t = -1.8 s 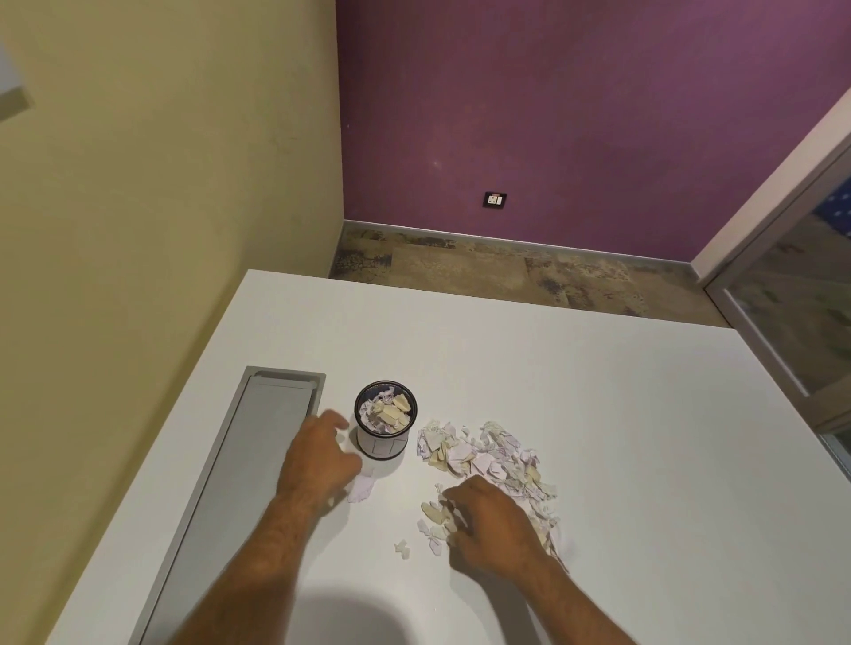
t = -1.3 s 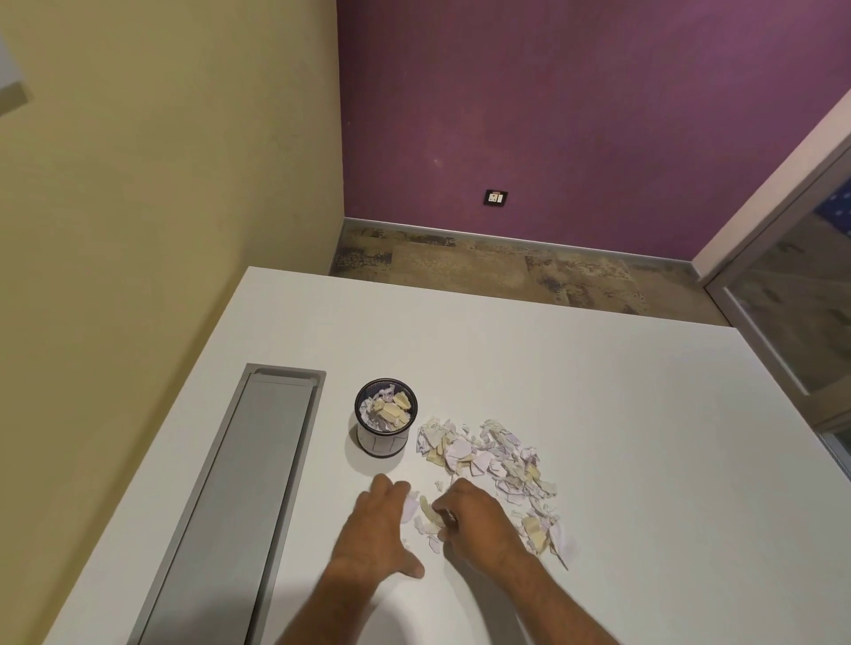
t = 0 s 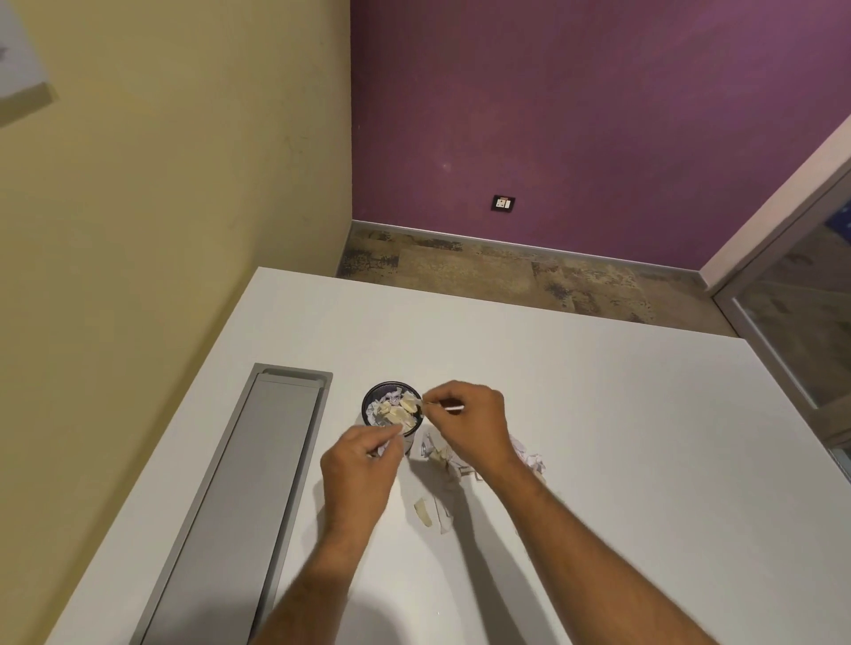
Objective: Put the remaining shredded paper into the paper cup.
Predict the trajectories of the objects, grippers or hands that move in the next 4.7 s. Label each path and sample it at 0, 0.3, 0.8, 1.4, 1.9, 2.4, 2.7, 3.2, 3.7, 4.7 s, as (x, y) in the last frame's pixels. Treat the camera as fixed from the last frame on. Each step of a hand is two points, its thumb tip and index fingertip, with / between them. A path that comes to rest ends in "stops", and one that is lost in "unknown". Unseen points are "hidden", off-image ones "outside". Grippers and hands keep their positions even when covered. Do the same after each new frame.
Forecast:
shredded paper scraps: (415, 423) (393, 406) (407, 413) (407, 413) (454, 490) (456, 497) (434, 445) (367, 387) (327, 393) (395, 412)
left hand: (400, 440)/(400, 421) (382, 395)/(383, 383) (395, 396)/(394, 385) (454, 538)/(459, 488) (438, 519)/(436, 516) (415, 527)/(418, 532) (414, 461)/(411, 439) (367, 390)/(369, 377) (334, 391)/(334, 382) (389, 397)/(387, 403)
right hand: (427, 407)/(422, 401) (410, 406)/(399, 399) (468, 420)/(453, 405) (466, 493)/(456, 467) (471, 495)/(461, 498) (484, 502)/(475, 503) (450, 441)/(448, 433) (392, 416)/(389, 415) (390, 424)/(392, 425) (430, 418)/(408, 419)

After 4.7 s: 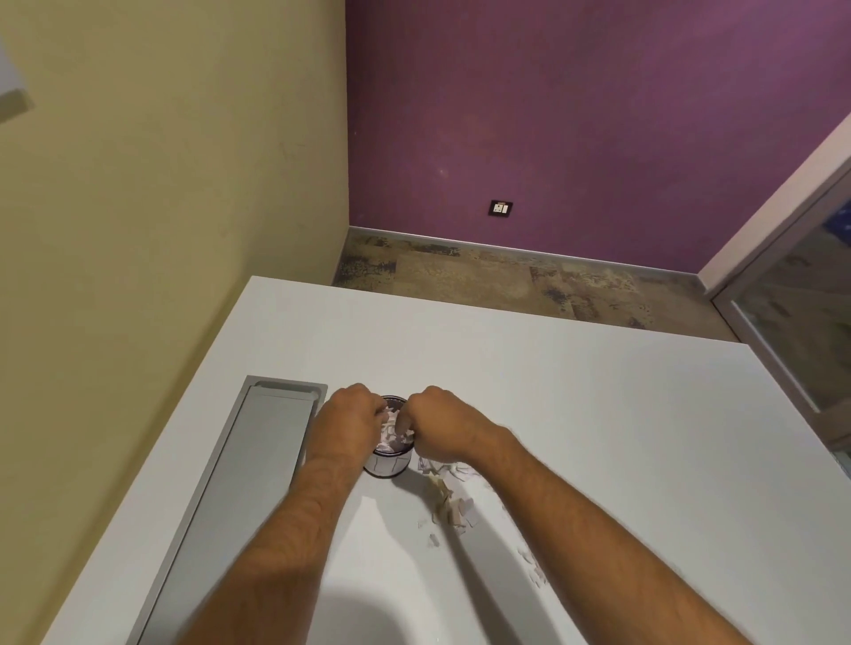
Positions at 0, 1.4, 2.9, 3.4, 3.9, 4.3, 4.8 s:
shredded paper scraps: (391, 427) (460, 482) (437, 462) (477, 462) (472, 474) (467, 423) (381, 465)
left hand: (384, 411)/(383, 417) (435, 529)/(436, 533) (403, 402)/(402, 390) (453, 499)/(468, 454) (433, 491)/(442, 486) (434, 501)/(426, 516) (379, 485)/(386, 471)
right hand: (427, 433)/(405, 434) (478, 494)/(474, 502) (501, 442)/(487, 416) (479, 459)/(475, 457) (487, 471)/(477, 472) (469, 416)/(462, 408) (386, 429)/(384, 431)

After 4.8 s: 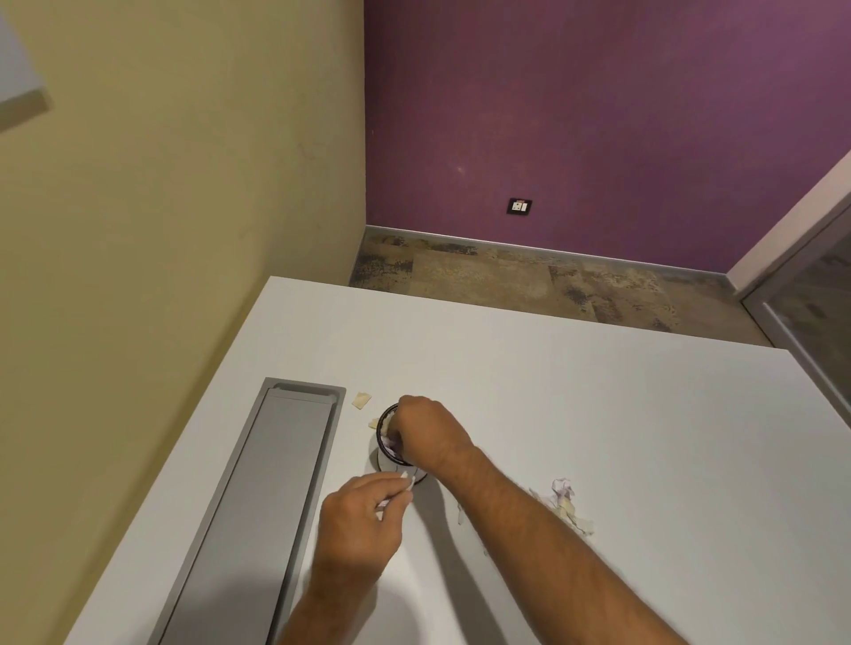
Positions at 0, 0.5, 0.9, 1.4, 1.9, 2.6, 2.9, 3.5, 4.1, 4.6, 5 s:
shredded paper scraps: (402, 476) (360, 454) (356, 432) (353, 428) (421, 441) (523, 494) (561, 513) (561, 541) (569, 550) (503, 545) (487, 552)
left hand: (400, 497)/(408, 483) (364, 465)/(362, 450) (359, 443)/(357, 429) (366, 426)/(364, 413) (414, 425)/(416, 428) (368, 383)/(373, 367) (365, 437)/(378, 399) (370, 495)/(357, 452) (468, 622)/(448, 534) (486, 602)/(485, 500) (481, 552)/(474, 542)
right hand: (406, 437)/(404, 438) (405, 431)/(405, 430) (403, 437)/(404, 440) (405, 436)/(406, 439) (472, 416)/(451, 413) (518, 495)/(504, 488) (475, 512)/(498, 462) (458, 559)/(476, 496) (476, 565)/(485, 494) (502, 583)/(501, 535) (502, 564)/(492, 552)

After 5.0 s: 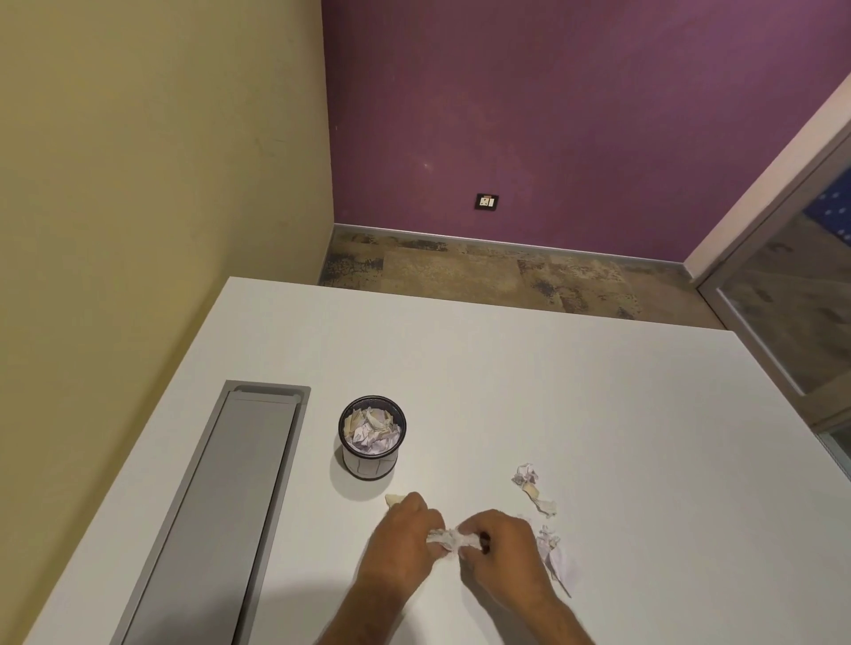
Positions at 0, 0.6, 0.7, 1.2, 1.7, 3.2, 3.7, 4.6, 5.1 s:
shredded paper scraps: (452, 539) (410, 455) (383, 432) (366, 416) (387, 423) (429, 436) (382, 545) (345, 418) (383, 431)
left hand: (448, 538)/(441, 530) (396, 471)/(394, 456) (377, 449)/(373, 435) (359, 409)/(361, 403) (378, 417)/(382, 379) (408, 525)/(420, 517) (399, 549)/(406, 533) (345, 415)/(342, 408) (369, 418)/(371, 418)
right hand: (467, 548)/(458, 537) (428, 448)/(433, 437) (409, 427)/(412, 417) (397, 434)/(373, 395) (503, 492)/(498, 463) (419, 449)/(412, 433) (376, 438)/(372, 432) (369, 437)/(364, 443) (453, 419)/(424, 408)

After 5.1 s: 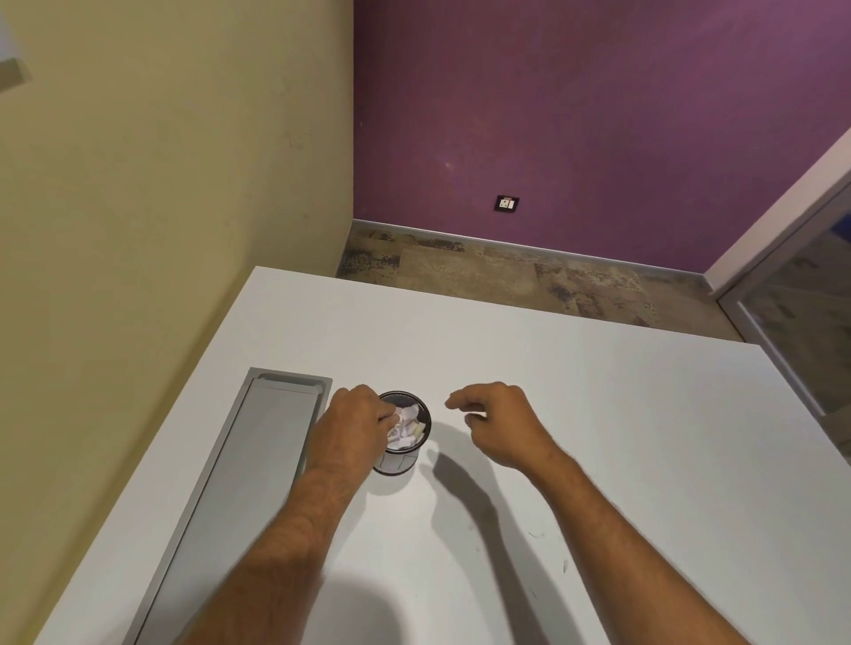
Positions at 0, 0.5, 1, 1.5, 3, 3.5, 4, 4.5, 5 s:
shredded paper scraps: (406, 426) (540, 482) (497, 502) (492, 514) (484, 516) (428, 419) (400, 424) (415, 422) (415, 422)
left hand: (393, 412)/(394, 412) (506, 540)/(497, 472) (483, 586)/(461, 517) (483, 578)/(455, 497) (462, 522)/(450, 538) (449, 527)/(458, 529) (393, 409)/(397, 401) (411, 403)/(417, 394) (467, 499)/(463, 477)
right hand: (477, 417)/(448, 405) (536, 495)/(547, 459) (476, 572)/(503, 508) (519, 584)/(537, 526) (498, 521)/(490, 533) (420, 414)/(416, 407) (410, 413)/(402, 414) (501, 479)/(494, 462) (503, 558)/(506, 530)

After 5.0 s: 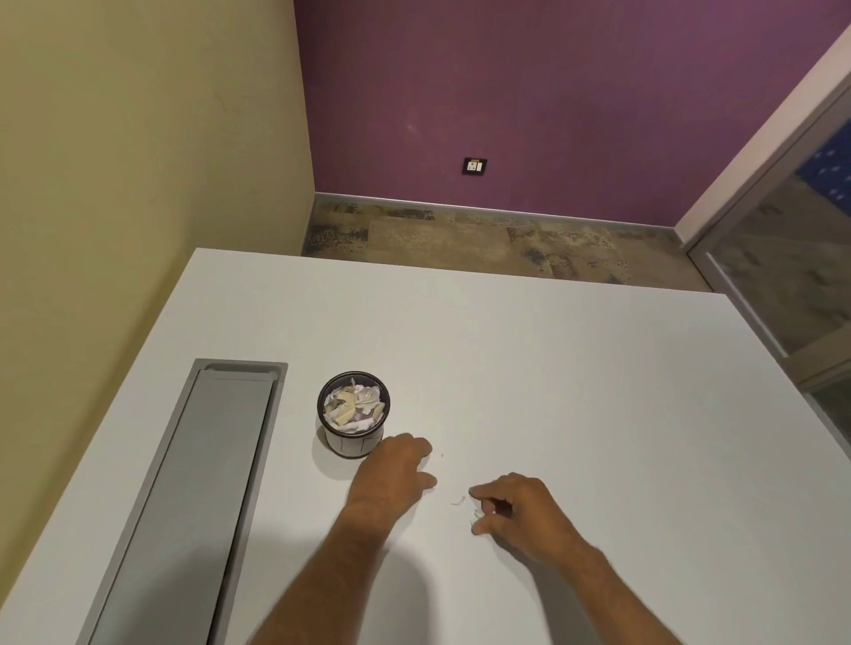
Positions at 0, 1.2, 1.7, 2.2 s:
shredded paper scraps: (354, 406) (354, 406) (410, 420) (351, 407)
left hand: (433, 475)/(430, 453) (443, 449)/(439, 455) (387, 450)/(386, 454) (344, 391)/(347, 394)
right hand: (472, 530)/(475, 502) (464, 498)/(463, 507) (415, 415)/(416, 421) (368, 398)/(363, 396)

